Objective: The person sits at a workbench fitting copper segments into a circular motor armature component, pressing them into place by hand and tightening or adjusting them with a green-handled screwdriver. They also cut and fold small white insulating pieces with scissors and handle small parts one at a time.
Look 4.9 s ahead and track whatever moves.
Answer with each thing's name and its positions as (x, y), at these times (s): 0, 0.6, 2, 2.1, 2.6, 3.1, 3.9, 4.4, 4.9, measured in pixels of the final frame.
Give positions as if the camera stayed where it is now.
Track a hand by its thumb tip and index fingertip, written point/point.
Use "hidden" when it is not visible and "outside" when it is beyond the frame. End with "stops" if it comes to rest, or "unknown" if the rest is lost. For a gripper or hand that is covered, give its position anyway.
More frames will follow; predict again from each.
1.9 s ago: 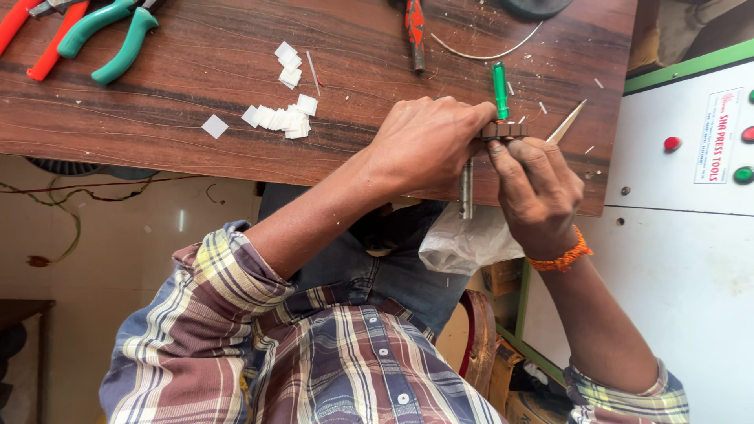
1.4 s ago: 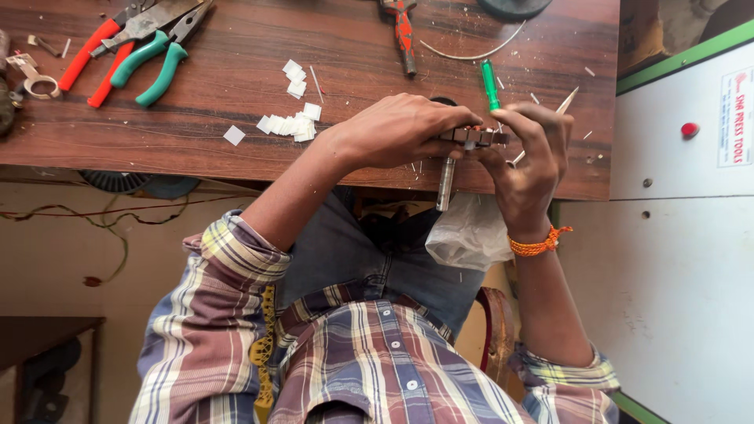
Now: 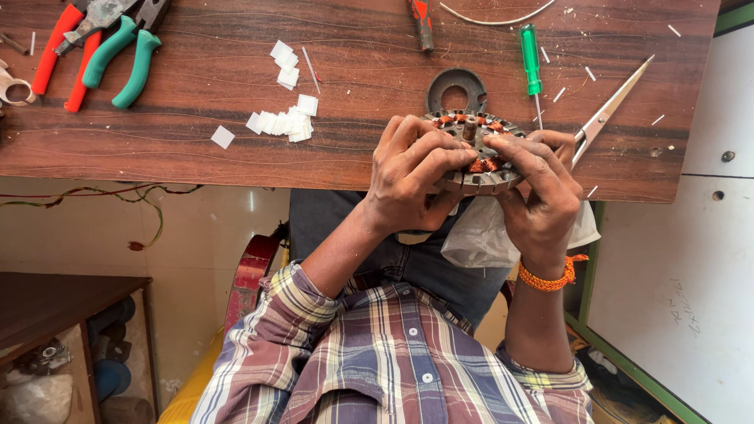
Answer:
round motor armature with copper coils and shaft: (471, 151) (470, 151) (470, 101) (470, 120) (464, 144) (469, 138) (485, 112) (477, 107) (478, 133)
left hand: (463, 190)/(470, 154) (466, 190)/(469, 157) (474, 122)/(466, 83) (465, 138)/(467, 97) (456, 169)/(471, 153) (463, 147)/(481, 123) (487, 118)/(490, 95) (479, 127)/(492, 91) (471, 140)/(487, 122)
right hand: (480, 176)/(497, 137) (481, 174)/(496, 151) (507, 123)/(517, 103) (501, 142)/(542, 111) (488, 155)/(493, 144) (491, 143)/(502, 120) (495, 119)/(511, 85) (491, 113)/(510, 79) (497, 130)/(507, 108)

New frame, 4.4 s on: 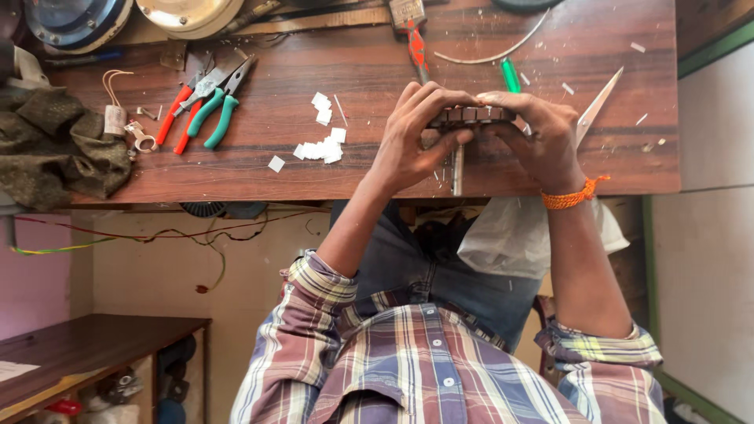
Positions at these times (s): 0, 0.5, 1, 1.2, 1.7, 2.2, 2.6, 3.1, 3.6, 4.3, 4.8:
round motor armature with copper coils and shaft: (464, 117) (470, 138) (464, 142) (469, 138) (467, 134) (474, 134) (477, 135) (475, 134) (475, 133) (469, 119) (466, 128)
green-handled screwdriver: (511, 78) (511, 78) (511, 78) (511, 78) (575, 86) (622, 209) (550, 188) (541, 171) (529, 183) (619, 189) (585, 185)
left hand: (468, 131)/(470, 100) (466, 146)/(473, 127) (462, 170)/(458, 105) (456, 176)/(460, 112) (456, 178)/(462, 127) (465, 169)/(474, 142) (464, 160)/(471, 139) (460, 161)/(473, 137) (462, 156)/(478, 135) (450, 135)/(464, 107) (462, 151)/(473, 113)
right hand: (480, 123)/(488, 93) (489, 137)/(490, 116) (495, 151)/(498, 121) (533, 106)/(524, 91) (571, 101)/(576, 78) (639, 209)/(634, 216) (535, 179)/(546, 175) (517, 173)/(535, 154) (504, 182)/(519, 164) (632, 194)/(639, 179) (561, 185)/(692, 149)

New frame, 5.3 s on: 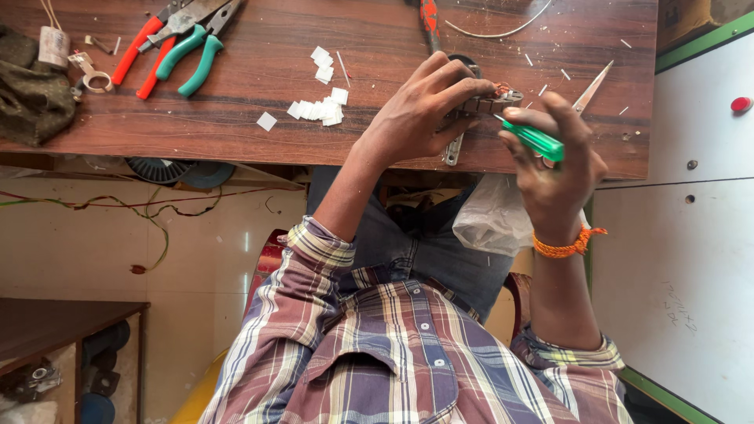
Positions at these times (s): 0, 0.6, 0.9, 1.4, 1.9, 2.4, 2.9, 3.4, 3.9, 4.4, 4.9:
round motor armature with copper coils and shaft: (477, 101) (479, 99) (480, 99) (484, 98) (486, 97) (484, 95) (483, 99) (486, 99) (496, 108) (489, 103) (473, 96)
green-handled screwdriver: (530, 138) (525, 143) (575, 148) (572, 132) (555, 132) (534, 163) (584, 141) (495, 67) stops
steel scissors: (584, 99) (584, 99) (584, 99) (584, 99) (584, 99) (584, 99) (584, 99) (584, 99) (584, 99) (584, 99) (569, 119)
left hand: (472, 124)/(491, 87) (469, 117)/(488, 85) (466, 116)/(488, 85) (471, 117)/(495, 83) (462, 110)/(509, 72) (472, 109)/(500, 89) (471, 115)/(503, 77) (469, 118)/(480, 88) (471, 120)/(487, 80) (470, 110)/(481, 89) (292, 140)/(268, 107)
right hand: (502, 132)/(559, 95) (500, 136)/(541, 137) (560, 145)/(608, 140) (564, 131)/(602, 126) (544, 131)/(583, 124) (517, 149)/(545, 150) (548, 129)/(570, 122) (530, 98)/(539, 70) (498, 120)/(493, 73) (488, 113)/(501, 68) (536, 183)/(542, 167)

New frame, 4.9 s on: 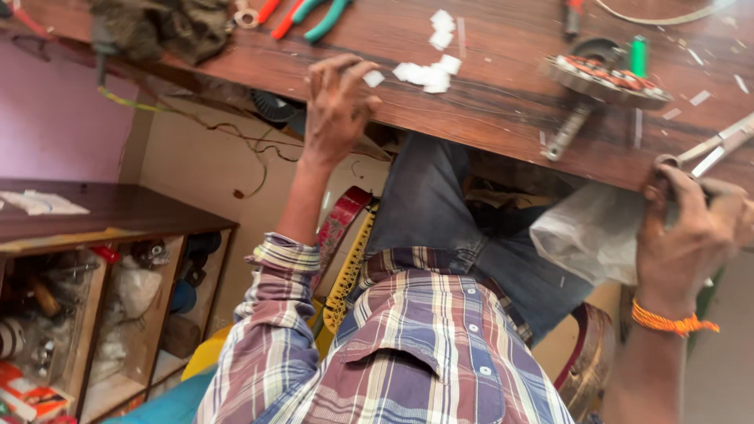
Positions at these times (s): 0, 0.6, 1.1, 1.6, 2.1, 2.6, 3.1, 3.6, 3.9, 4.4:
steel scissors: (725, 143) (573, 191) (468, 224) (463, 223) (479, 215) (460, 224) (458, 220) outside (732, 115) (732, 115)
small white insulating square: (373, 78) (356, 105) (456, 184) (446, 179) (449, 175) (450, 181) (446, 177) (448, 181) (458, 210) (501, 237)
left hand: (392, 100)/(378, 63) (353, 110)/(347, 93) (450, 177)/(455, 175) (443, 172)/(447, 175) (447, 172)/(447, 161) (445, 176)/(451, 178) (443, 167)/(447, 171) (441, 182)/(442, 180) (452, 206)/(451, 201) (489, 238)/(492, 232)
right hand: (651, 209)/(666, 192) (711, 242)/outside (459, 291)/(450, 260) (461, 281)/(453, 262) (463, 287)/(454, 249) (449, 293)/(440, 256) (451, 279)/(446, 261) (723, 218)/(731, 202) (597, 227)/(602, 199) (503, 246)/(510, 239)

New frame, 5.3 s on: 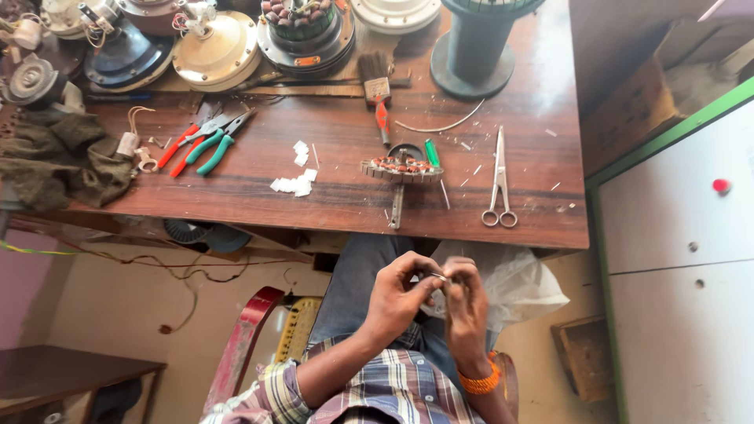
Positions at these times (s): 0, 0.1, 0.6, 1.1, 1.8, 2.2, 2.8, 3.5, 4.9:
round motor armature with copper coils and shaft: (402, 171) (402, 171) (402, 171) (402, 171) (402, 171) (402, 171) (402, 171) (410, 164) (408, 154)
small white insulating square: (439, 277) (454, 283) (398, 277) (372, 309) (380, 295) (392, 289) (388, 282) (472, 213) (434, 167)
left hand: (441, 284)/(441, 275) (449, 286)/(449, 274) (389, 282)/(388, 277) (367, 312)/(371, 311) (369, 292)/(374, 288) (377, 297)/(387, 282) (385, 286)/(378, 279) (414, 168)/(415, 143) (412, 164)/(412, 144)
right hand: (451, 282)/(448, 277) (462, 283)/(464, 271) (405, 284)/(407, 275) (374, 315)/(379, 306) (381, 301)/(389, 290) (400, 294)/(401, 292) (400, 287)/(400, 290) (472, 213)/(481, 216) (436, 167)/(446, 165)

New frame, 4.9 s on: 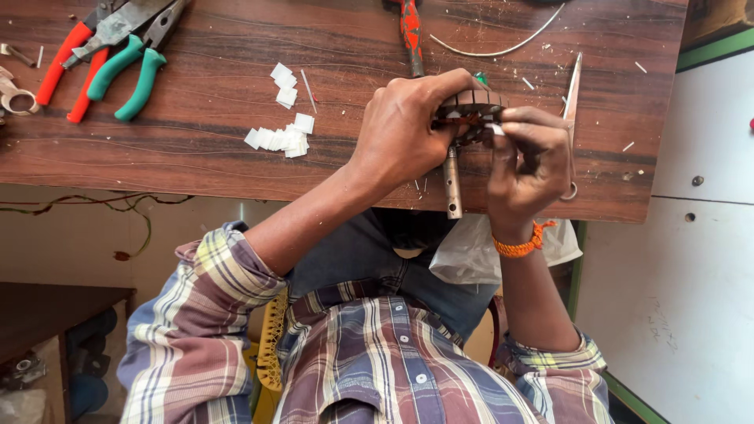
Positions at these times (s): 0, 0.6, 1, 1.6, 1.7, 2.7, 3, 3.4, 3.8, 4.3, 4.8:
round motor armature with copper coils and shaft: (463, 110) (467, 115) (464, 122) (464, 128) (466, 126) (467, 141) (456, 176) (444, 171) (446, 172) (442, 172) (441, 166)
small white insulating square: (496, 128) (489, 130) (486, 131) (477, 142) (478, 142) hidden hidden hidden hidden hidden hidden
left hand: (464, 121)/(469, 92) (467, 127)/(473, 100) (468, 142)/(480, 98) (457, 146)/(465, 128) (456, 148)/(461, 130) (456, 170)/(464, 142) (446, 209)/(466, 159) (439, 213)/(444, 164) (431, 209)/(434, 176) (438, 214)/(435, 185) (432, 196)/(438, 159)
right hand: (500, 129)/(516, 127) (499, 135)/(498, 126) (493, 136)/(501, 128) (500, 145)/(497, 149) (502, 146)/(496, 148) (474, 168)/(482, 161) (456, 201)/(479, 159) (448, 204)/(462, 168) (442, 202)/(458, 177) (443, 201)/(457, 181) (445, 193)/(457, 169)

